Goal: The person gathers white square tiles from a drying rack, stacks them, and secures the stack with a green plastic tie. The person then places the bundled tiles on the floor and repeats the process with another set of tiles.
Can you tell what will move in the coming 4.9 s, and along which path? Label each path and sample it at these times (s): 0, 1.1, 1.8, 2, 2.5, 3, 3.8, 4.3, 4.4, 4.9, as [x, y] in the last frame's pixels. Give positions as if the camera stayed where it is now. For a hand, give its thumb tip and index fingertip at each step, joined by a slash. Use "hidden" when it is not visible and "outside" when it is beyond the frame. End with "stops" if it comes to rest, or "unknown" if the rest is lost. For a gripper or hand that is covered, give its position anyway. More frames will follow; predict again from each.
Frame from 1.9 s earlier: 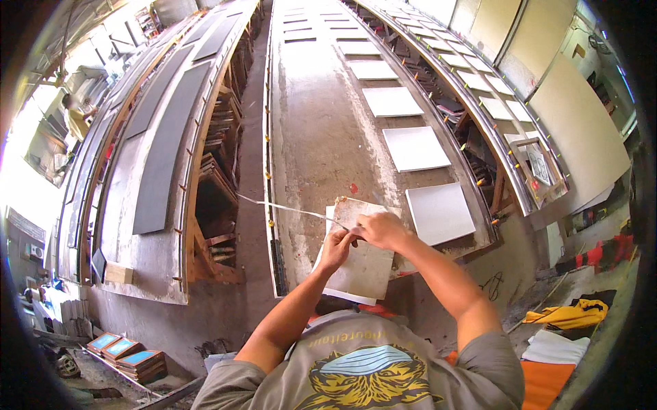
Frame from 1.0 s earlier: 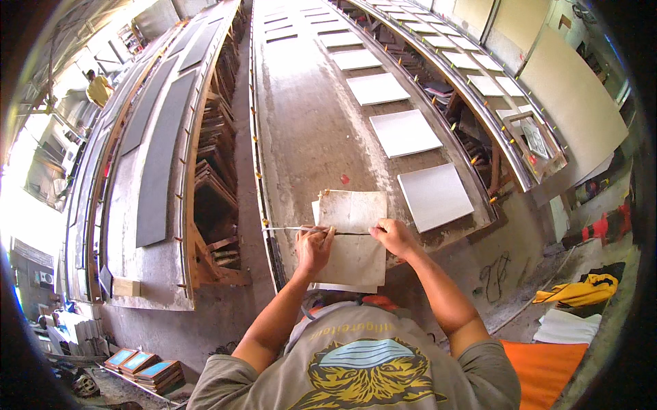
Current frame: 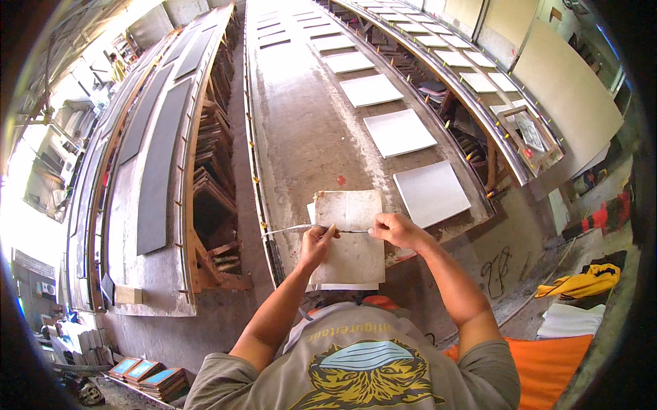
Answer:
stack of white tiles with stained cover: [348, 239] [346, 238] [346, 237] [346, 237] [346, 237] [346, 237] [343, 240] [347, 247] stops
dark plastic tie: [349, 231] [348, 232] [347, 229] [347, 232] [342, 234] [336, 237] [340, 234] [344, 246] [347, 247] [346, 253]
left hand: [334, 227]/[335, 236] [326, 232]/[330, 236] [326, 228]/[329, 226] [318, 226]/[322, 225] [300, 219]/[303, 233] [300, 218]/[304, 234] [360, 195]/[360, 194] [330, 198]/[324, 206] [332, 198]/[328, 206] [321, 219]/[326, 215]
right hand: [371, 232]/[380, 230] [385, 212]/[372, 218] [378, 228]/[385, 224] [376, 224]/[381, 226] [370, 218]/[375, 223] [364, 240]/[359, 238] [343, 257]/[346, 242] [354, 265]/[352, 246] [349, 271]/[352, 249] [349, 281]/[355, 260]

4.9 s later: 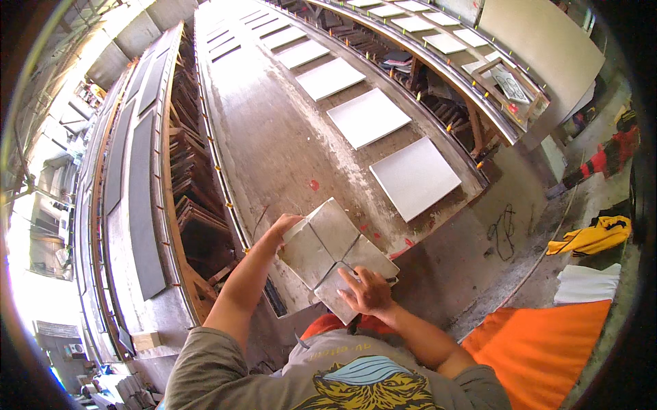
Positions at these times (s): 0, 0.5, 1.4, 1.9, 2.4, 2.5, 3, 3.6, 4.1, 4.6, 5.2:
stack of white tiles with stained cover: [337, 260] [340, 277] [367, 229] [343, 213] [322, 225] [322, 227] [325, 231] [327, 232] [322, 249] [322, 259] [322, 259]
dark plastic tie: [337, 261] [345, 286] [388, 221] [361, 195] [332, 210] [333, 211] [333, 222] [330, 240] [334, 247] [326, 250] [318, 242]
left hand: [305, 230]/[310, 224] [310, 234]/[313, 237] [326, 205]/[346, 197] [320, 247]/[324, 240] [314, 277]/[327, 276] [319, 279]/[329, 279] [336, 295]/[334, 289] [329, 264]/[327, 263] [328, 260]/[330, 246] [335, 250]/[332, 246] [332, 244]/[333, 237]
right hand: [343, 292]/[344, 270] [366, 323]/[348, 309] [391, 279]/[398, 232] [341, 247]/[357, 205] [303, 261]/[312, 225] [303, 265]/[311, 229] [309, 276]/[314, 243] [331, 270]/[332, 258] [342, 262]/[344, 260] [330, 250]/[329, 243] [295, 232]/[305, 228]

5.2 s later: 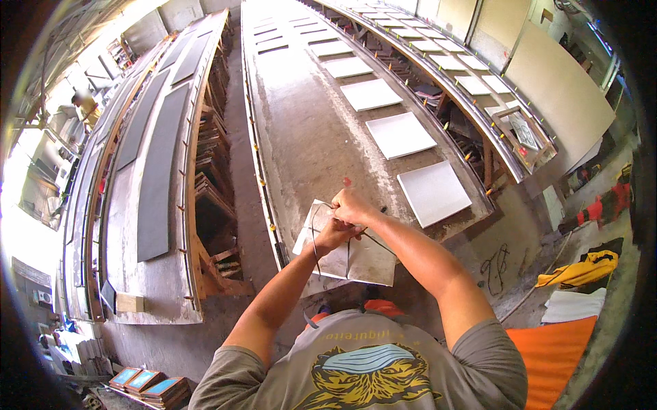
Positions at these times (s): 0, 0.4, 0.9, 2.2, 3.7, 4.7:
left hand: [361, 231]/[362, 225] [359, 227]/[360, 233] [360, 227]/[360, 232] [342, 232]/[339, 235] [349, 233]/[352, 232] [350, 231]/[351, 240]
right hand: [328, 215]/[337, 213] [361, 230]/[369, 227] [368, 234]/[373, 231] [346, 215]/[348, 224] [325, 216]/[333, 223] [351, 232]/[358, 227]

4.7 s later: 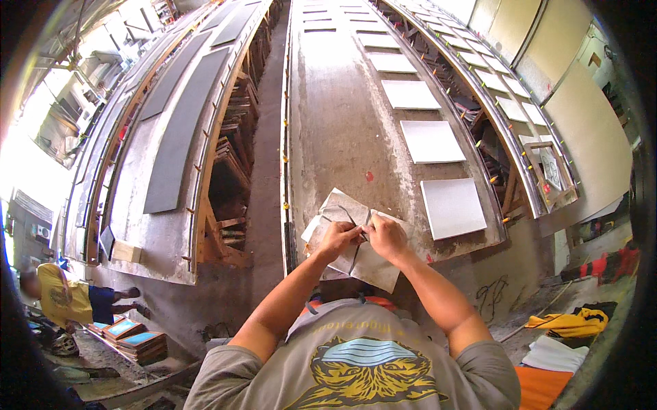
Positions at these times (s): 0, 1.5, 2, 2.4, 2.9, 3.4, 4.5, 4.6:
left hand: [362, 227]/[361, 235] [358, 225]/[359, 232] [354, 225]/[358, 231] [357, 225]/[360, 233] [357, 226]/[360, 233] [346, 223]/[352, 229] [353, 226]/[354, 238] [354, 227]/[355, 238]
right hand: [363, 228]/[371, 225] [370, 232]/[372, 228] [364, 236]/[364, 231] [360, 234]/[364, 236] [370, 226]/[371, 234] [380, 215]/[379, 222] [388, 218]/[387, 224] [387, 219]/[386, 225]

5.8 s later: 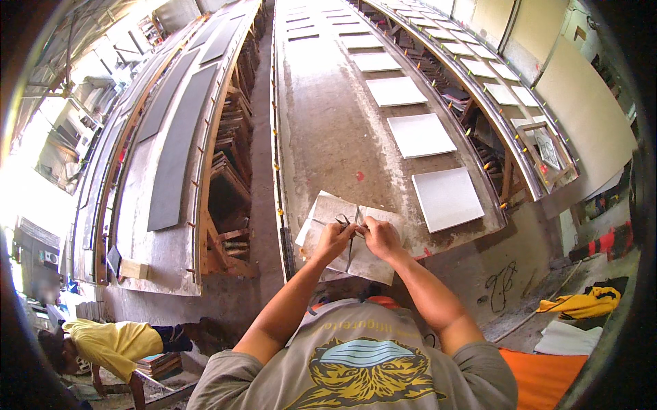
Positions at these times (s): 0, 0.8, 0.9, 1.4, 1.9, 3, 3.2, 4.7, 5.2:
stack of white tiles with stained cover: [350, 237] [350, 237] [350, 237] [350, 237] [350, 237] [350, 237] [350, 240] [268, 264] [209, 335]
dark plastic tie: [355, 229] [352, 227] [353, 229] [351, 231] [349, 233] [355, 239] [355, 239] [270, 266] [223, 338]
left hand: [354, 226]/[351, 237] [349, 222]/[350, 228] [348, 221]/[349, 229] [353, 220]/[352, 230] [349, 225]/[349, 225] [292, 238]/[302, 238] [293, 217]/[307, 222] [236, 294]/[251, 272] [210, 361]/[226, 342]
right hand: [360, 228]/[365, 227] [353, 234]/[358, 225] [353, 233]/[359, 226] [353, 234]/[359, 230] [351, 237]/[358, 231] [392, 224]/[401, 218] [392, 238]/[401, 237] [358, 234]/[329, 212] [251, 321]/[223, 281]

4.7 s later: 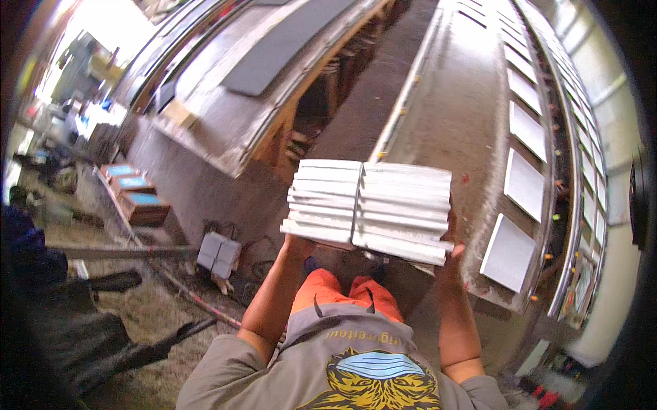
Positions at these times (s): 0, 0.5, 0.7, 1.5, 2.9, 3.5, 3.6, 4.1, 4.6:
stack of white tiles with stained cover: [370, 210] [234, 232] [220, 239] [173, 217] [179, 231] stops
dark plastic tie: [357, 207] [247, 241] [231, 242] [178, 215] [178, 230] stops
white tile bundle with green tie: [219, 255] [219, 255] [219, 255] [219, 255] [219, 255] [219, 255] [223, 257] [205, 247] [182, 227]
left hand: [286, 205]/[316, 193] [203, 250]/[231, 239] [191, 255]/[218, 244] [169, 238]/[168, 246] [195, 239]/[196, 248] [216, 264]/[215, 275] [219, 264]/[222, 275] [201, 252]/[205, 261] [171, 224]/[173, 233]
right hand: [468, 242]/[447, 198] [283, 244]/[280, 184] [255, 234]/[259, 199] [198, 208]/[205, 201] [197, 236]/[204, 236] [222, 248]/[230, 238] [226, 252]/[233, 243] [208, 238]/[214, 227] [186, 211]/[201, 203]

